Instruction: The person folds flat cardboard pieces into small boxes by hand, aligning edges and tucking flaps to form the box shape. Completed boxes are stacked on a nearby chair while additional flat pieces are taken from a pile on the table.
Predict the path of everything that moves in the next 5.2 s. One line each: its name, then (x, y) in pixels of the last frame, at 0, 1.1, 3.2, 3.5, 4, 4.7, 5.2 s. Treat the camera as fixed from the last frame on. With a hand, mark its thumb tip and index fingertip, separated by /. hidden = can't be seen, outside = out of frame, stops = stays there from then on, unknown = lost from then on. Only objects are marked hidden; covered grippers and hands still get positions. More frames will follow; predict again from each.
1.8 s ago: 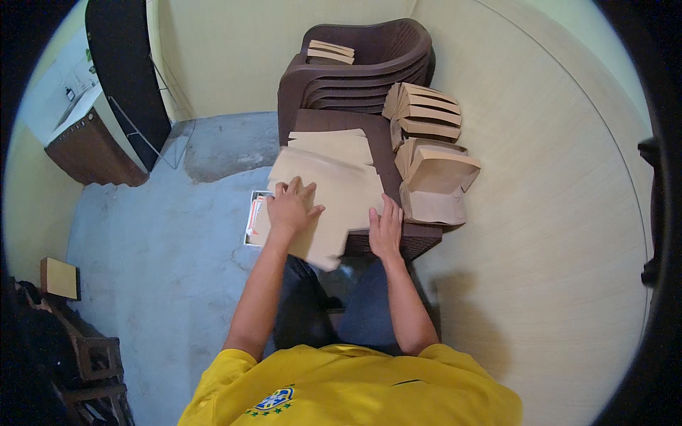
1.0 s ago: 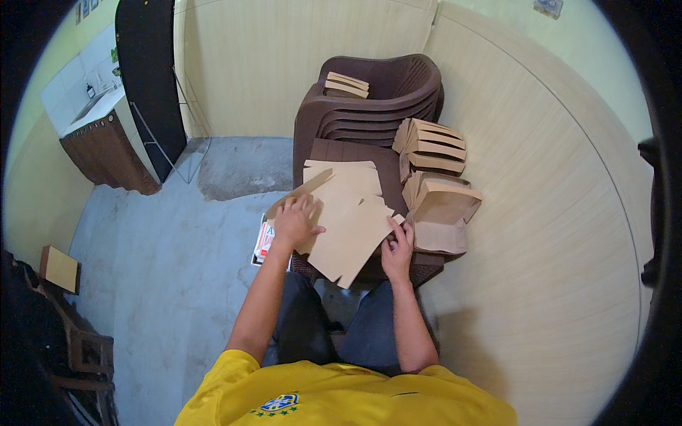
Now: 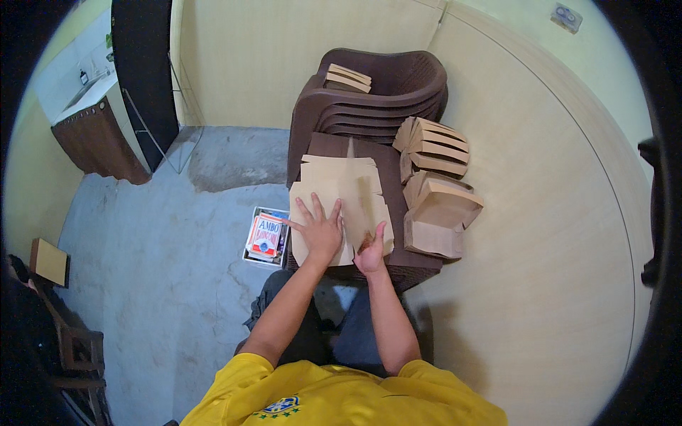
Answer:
brown die-cut cardboard box blank: (347, 226) (320, 223) (321, 222) (327, 221) (324, 220) (316, 220) (312, 219)
left hand: (340, 220)/(336, 202) (323, 213)/(327, 198) (284, 200)/(288, 195) (322, 215)/(324, 205) (319, 213)/(317, 198) (362, 221)/(358, 210) (356, 231)/(359, 212)
right hand: (384, 222)/(358, 203) (316, 225)/(341, 206) (307, 231)/(325, 208) (314, 268)/(344, 239) (329, 191)/(352, 181) (376, 216)/(364, 209) (350, 235)/(375, 209)

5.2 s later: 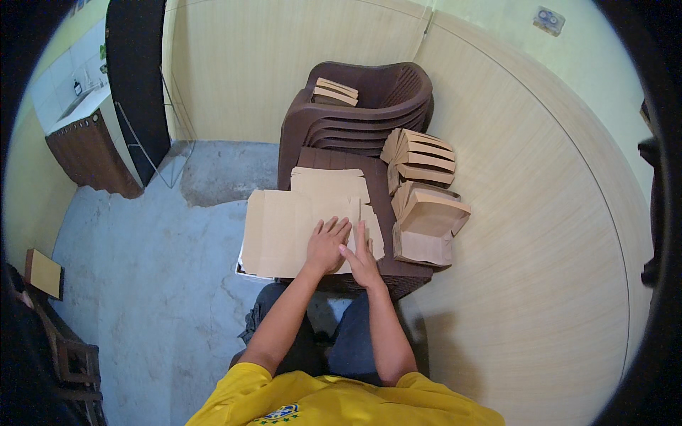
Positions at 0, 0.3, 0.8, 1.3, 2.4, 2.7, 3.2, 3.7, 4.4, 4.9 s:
brown die-cut cardboard box blank: (303, 232) (299, 230) (301, 229) (300, 231) (305, 228) (307, 228) (314, 227) (309, 220) (312, 211) (312, 210)
left hand: (346, 242)/(348, 224) (342, 228)/(342, 213) (345, 230)/(348, 209) (343, 229)/(345, 207) (266, 251)/(255, 240) (283, 265)/(273, 252) (308, 280)/(308, 262) (341, 259)/(333, 254) (334, 238)/(335, 232) (336, 240)/(336, 235)
right hand: (340, 246)/(364, 220) (315, 260)/(348, 226) (323, 268)/(358, 244) (322, 254)/(351, 223) (364, 240)/(374, 227) (340, 276)/(343, 254) (334, 277)/(329, 266) (352, 242)/(355, 229) (336, 258)/(346, 234) (332, 259)/(361, 232)

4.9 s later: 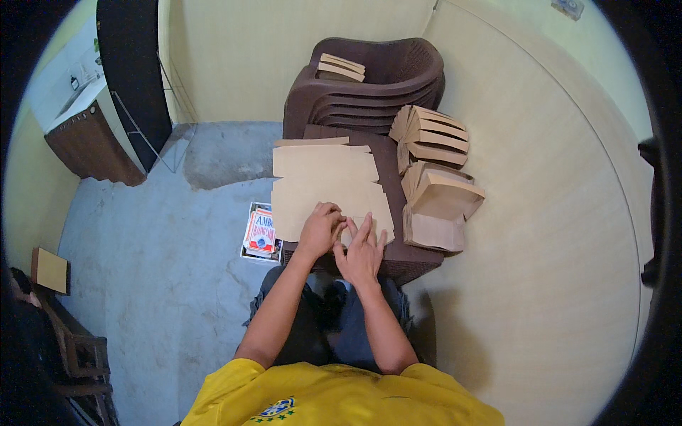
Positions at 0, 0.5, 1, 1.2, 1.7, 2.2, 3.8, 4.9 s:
brown die-cut cardboard box blank: (318, 192) (319, 193) (318, 193) (319, 194) (318, 194) (319, 193) (299, 199) (295, 211)
left hand: (343, 223)/(343, 218) (348, 226)/(352, 215) (347, 227)/(351, 220) (348, 224)/(350, 215) (346, 227)/(346, 221) (346, 227)/(345, 222) (335, 246)/(333, 227) (345, 227)/(333, 221)
right hand: (339, 243)/(369, 214) (362, 231)/(370, 220) (362, 229)/(368, 219) (360, 234)/(362, 224) (345, 249)/(355, 228) (350, 249)/(358, 227) (341, 242)/(338, 229) (344, 235)/(354, 216)

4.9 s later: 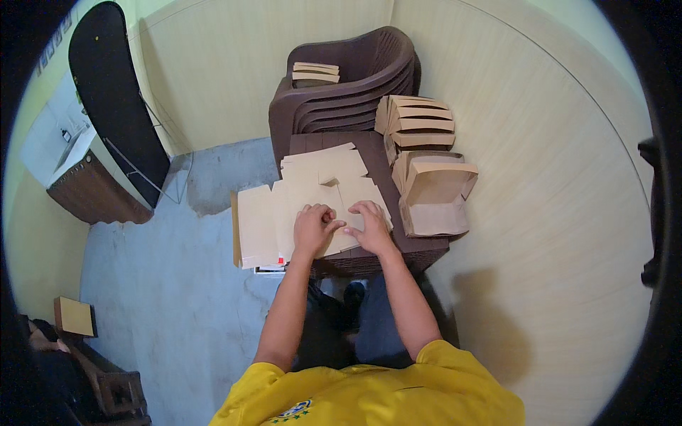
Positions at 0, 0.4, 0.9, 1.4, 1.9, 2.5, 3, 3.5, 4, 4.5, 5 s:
brown die-cut cardboard box blank: (293, 218) (290, 220) (291, 217) (296, 219) (296, 227) (316, 228) (318, 224) (318, 223) (316, 224) (315, 222) (319, 202)
left hand: (344, 225)/(332, 222) (331, 257)/(324, 233) (325, 214)/(319, 204) (324, 231)/(320, 213) (329, 221)/(330, 202) (334, 213)/(332, 193) (342, 220)/(335, 188) (347, 222)/(350, 201) (342, 216)/(337, 202) (344, 219)/(337, 204) (337, 213)/(341, 196)
right hand: (345, 233)/(351, 213) (344, 228)/(343, 210) (344, 217)/(354, 201) (340, 200)/(357, 193) (339, 195)/(356, 189) (342, 197)/(357, 199) (355, 224)/(368, 217) (352, 217)/(363, 210) (350, 219)/(358, 215) (348, 210)/(362, 206) (357, 218)/(366, 207)

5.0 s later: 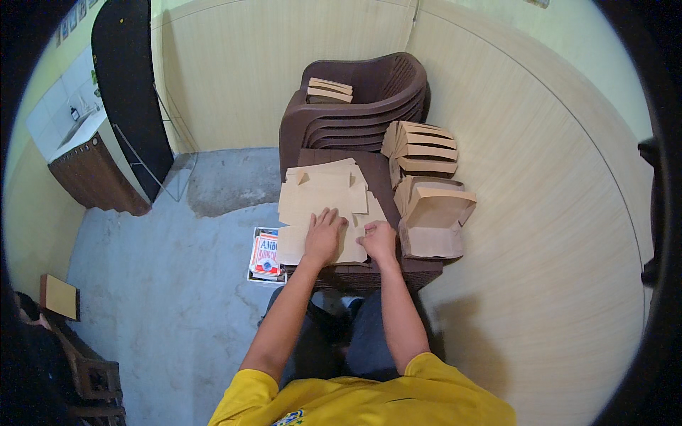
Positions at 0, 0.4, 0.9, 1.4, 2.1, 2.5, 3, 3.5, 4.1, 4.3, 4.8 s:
left hand: (338, 232)/(343, 216) (351, 244)/(344, 215) (345, 239)/(345, 220) (346, 238)/(342, 218) (352, 234)/(342, 214) (352, 233)/(342, 214) stops
right hand: (357, 239)/(366, 228) (353, 228)/(358, 222) (352, 238)/(356, 232) (349, 224)/(362, 223) (361, 247)/(375, 242) (359, 243)/(373, 241) (361, 240)/(377, 235) (360, 243)/(378, 234) (368, 248)/(373, 233) (369, 251)/(372, 234) (361, 243)/(372, 228)

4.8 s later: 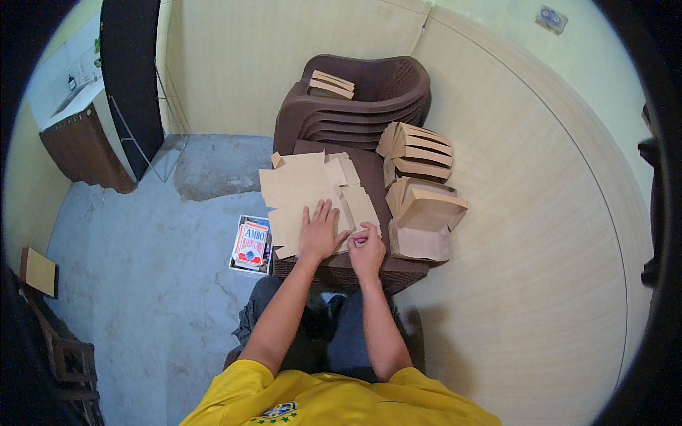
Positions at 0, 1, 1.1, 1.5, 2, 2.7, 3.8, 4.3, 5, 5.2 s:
brown die-cut cardboard box blank: (304, 204) (305, 205) (306, 206) (301, 208) (289, 237) (298, 255) (308, 254) (306, 256) (312, 258) (312, 259)
left hand: (347, 230)/(334, 209) (310, 222)/(320, 204) (292, 235)/(304, 218) (320, 251)/(321, 236) (338, 222)/(327, 212) (331, 217)/(336, 207) (336, 225)/(345, 209) (336, 229)/(338, 213) stops
right hand: (349, 239)/(362, 225) (343, 249)/(359, 231) (344, 248)/(358, 230) (363, 244)/(371, 236) (356, 229)/(361, 223) (336, 230)/(344, 206) (358, 227)/(364, 216) (353, 239)/(360, 218) (323, 259)/(362, 231) (323, 231)/(359, 207)

